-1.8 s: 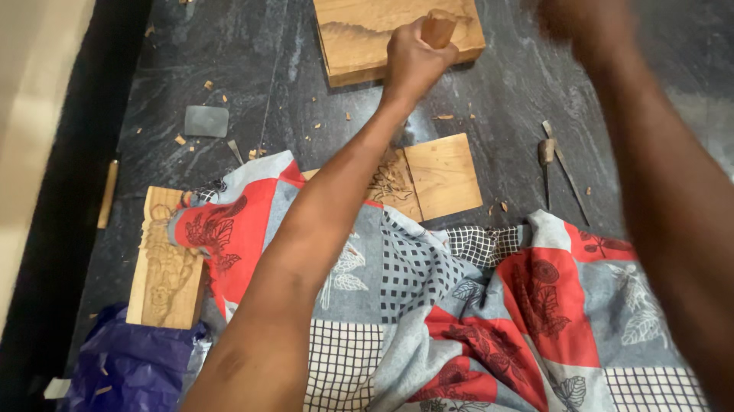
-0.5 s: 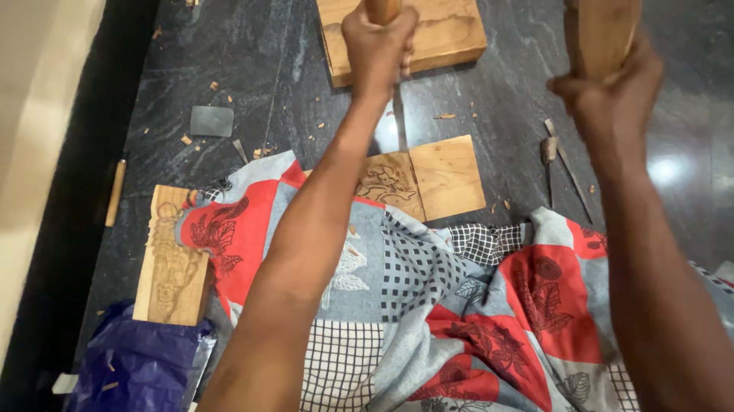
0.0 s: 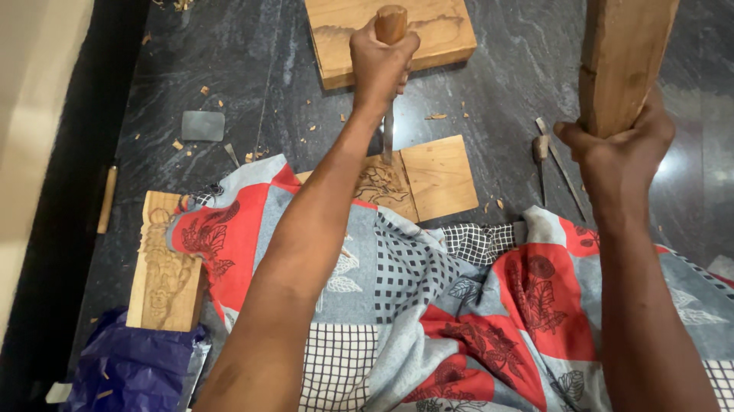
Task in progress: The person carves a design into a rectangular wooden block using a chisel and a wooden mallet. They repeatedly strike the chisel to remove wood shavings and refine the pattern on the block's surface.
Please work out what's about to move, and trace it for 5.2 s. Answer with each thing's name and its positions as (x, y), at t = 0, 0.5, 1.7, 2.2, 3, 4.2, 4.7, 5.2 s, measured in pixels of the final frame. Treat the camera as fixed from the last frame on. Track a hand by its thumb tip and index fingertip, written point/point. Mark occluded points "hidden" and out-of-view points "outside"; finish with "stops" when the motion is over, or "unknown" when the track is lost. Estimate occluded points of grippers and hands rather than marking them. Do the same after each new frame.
wooden-handled chisel: (390, 82) (427, 81) (430, 83) (440, 80) (422, 89) (481, 120) (484, 121) (437, 112)
wooden mallet: (625, 63) (515, 24) (642, 16) (510, 34) (617, 157) (553, 94) (554, 107) (632, 133)
left hand: (412, 34)/(406, 35) (457, 66)/(456, 46) (463, 62)/(462, 41) (470, 71)/(471, 57) (477, 45)/(453, 56) (505, 125)/(515, 100) (501, 130)/(509, 110) (488, 97)/(481, 84)
right hand: (563, 125)/(602, 97) (548, 64)/(562, 19) (581, 39)/(594, 27) (542, 98)/(560, 51) (559, 208)/(586, 197) (570, 154)/(597, 127) (548, 176)/(570, 147) (569, 194)/(618, 171)

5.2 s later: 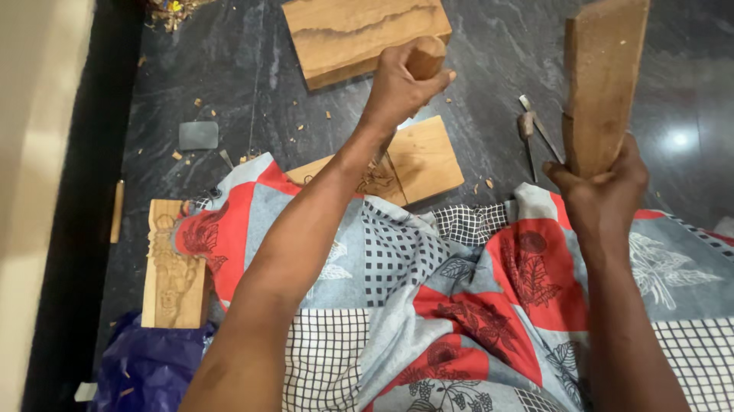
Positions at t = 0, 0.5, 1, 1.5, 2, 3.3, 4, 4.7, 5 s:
wooden-handled chisel: (404, 97) (436, 106) (456, 119) (454, 136) (453, 124) (356, 67) (366, 85) (379, 85) (379, 89)
wooden mallet: (601, 92) (603, 90) (605, 88) (561, 135) (705, 137) (480, 180) (504, 152) (470, 85) (456, 57)
left hand: (451, 75)/(443, 64) (471, 111)/(469, 87) (471, 133)/(479, 116) (465, 149)/(474, 132) (478, 139)/(478, 120) (364, 1)/(364, 13) (389, 21)/(381, 41) (402, 42)/(399, 43) (405, 44)/(400, 44)
right hand: (547, 162)/(592, 132) (701, 164)/(708, 191) (532, 158)/(568, 142) (519, 193)/(552, 171) (624, 176)/(687, 161) (477, 227)/(489, 214) (486, 209)/(504, 191) (500, 19)/outside (472, 31)/outside

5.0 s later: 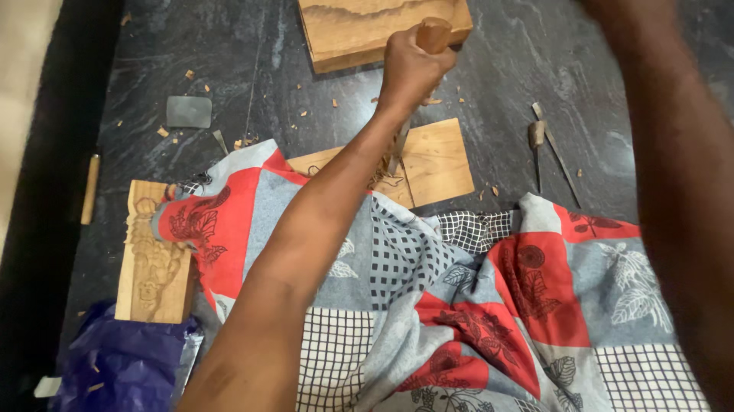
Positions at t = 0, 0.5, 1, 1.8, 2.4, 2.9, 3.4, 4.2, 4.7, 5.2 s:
wooden-handled chisel: (414, 92) (414, 92) (408, 88) (399, 89) (414, 92) (410, 86) (410, 88) (379, 150) (379, 155) (385, 155)
wooden mallet: (496, 69) (478, 16) (589, 116) (620, 150) (723, 77) hidden hidden (550, 196) (544, 196) (541, 196)
left hand: (449, 50)/(443, 49) (448, 51)/(440, 53) (449, 18)/(433, 36) (430, 26)/(413, 45) (444, 47)/(436, 46) (440, 47)/(434, 40) (438, 48)/(431, 43) (403, 128)/(400, 122) (406, 131)/(400, 127) (419, 131)/(409, 128)
right hand: (517, 45)/(534, 7) (523, 53)/(545, 11) (536, 177)/(564, 160) (557, 203)/(584, 194) (612, 102)/(654, 82) unknown

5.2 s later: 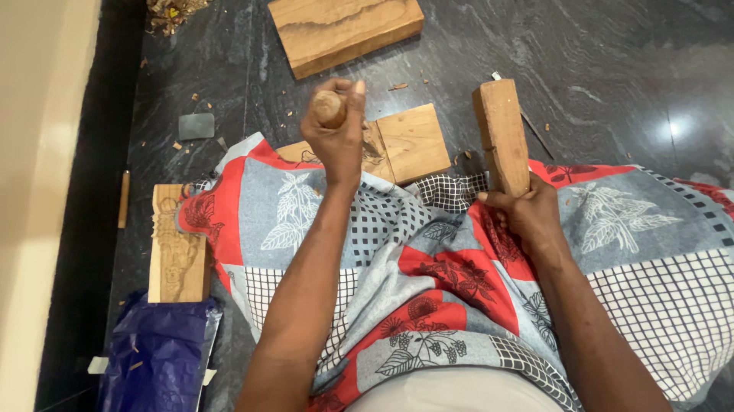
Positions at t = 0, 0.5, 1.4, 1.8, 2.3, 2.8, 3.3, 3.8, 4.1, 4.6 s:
wooden-handled chisel: (336, 114) (344, 113) (345, 112) (346, 113) (331, 141) (376, 150) (335, 150) (334, 139) (334, 138) (370, 142)
wooden mallet: (501, 138) (503, 139) (502, 139) (501, 139) (554, 102) (508, 78) (448, 46) (622, 81) (644, 91) (659, 79)
left hand: (361, 87)/(352, 87) (372, 89)/(360, 90) (373, 87)/(359, 88) (374, 88)/(361, 90) (345, 111)/(340, 107) (403, 127)/(394, 122) (354, 125)/(346, 124) (343, 111)/(334, 110) (345, 109)/(336, 110) (401, 129)/(389, 122)
right hand: (482, 195)/(498, 188) (483, 196)/(498, 187) (482, 195)/(497, 187) (482, 196)/(496, 187) (509, 172)/(532, 158) (612, 104)/(664, 76) (495, 138)/(534, 97) (549, 140)/(607, 106) (564, 139)/(622, 116) (520, 131)/(541, 108)

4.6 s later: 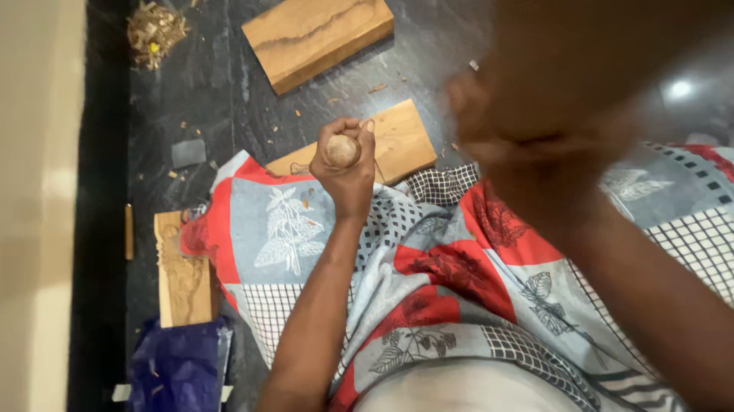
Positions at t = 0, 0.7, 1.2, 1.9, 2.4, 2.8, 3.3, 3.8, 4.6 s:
wooden-handled chisel: (342, 152) (253, 108) (334, 78) (336, 75) (342, 73) (351, 75) (351, 80) (352, 84) (349, 78)
wooden mallet: (585, 57) (451, 141) (453, 154) (472, 83) outside outside outside (373, 4) (455, 120)
left hand: (370, 135)/(357, 131) (271, 69)/(247, 65) (343, 16)/(341, 35) (346, 14)/(344, 35) (359, 27)/(353, 34) (365, 37)/(361, 37) (364, 38)/(359, 40) (367, 46)/(360, 46) (372, 17)/(367, 36)
right hand: (469, 123)/(483, 99) (443, 185)/(453, 187) (444, 181)/(454, 184) (452, 142)/(466, 142) outside unknown

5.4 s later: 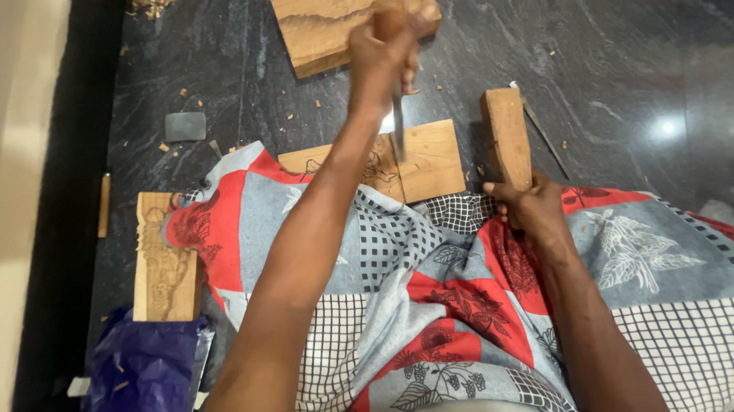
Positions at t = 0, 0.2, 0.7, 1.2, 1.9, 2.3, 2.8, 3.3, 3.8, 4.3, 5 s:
wooden-handled chisel: (395, 78) (339, 86) (323, 109) (356, 119) (370, 111) (391, 105) (386, 109) (364, 120) (334, 101) (338, 119) (351, 124)
wooden mallet: (508, 143) (505, 150) (483, 158) (482, 156) (481, 155) (544, 82) (416, 51) (524, 64) (590, 130) (568, 141) (559, 144)
left hand: (426, 14)/(411, 39) (336, 44)/(317, 23) (319, 89)/(302, 73) (370, 72)/(362, 58) (393, 69)/(387, 69) (422, 75)/(414, 77) (412, 97)/(408, 85) (384, 103)/(375, 98) (338, 59)/(338, 39) (339, 74)/(343, 71) (366, 87)/(369, 87)
right hand: (489, 187)/(499, 184) (486, 191)/(495, 187) (471, 195)/(479, 192) (470, 194)/(477, 192) (469, 195)/(477, 189) (521, 157)/(541, 121) (501, 74)/(509, 28) (507, 118)/(546, 82) (534, 202)/(563, 186) (526, 207)/(556, 187) (523, 211)/(550, 186)

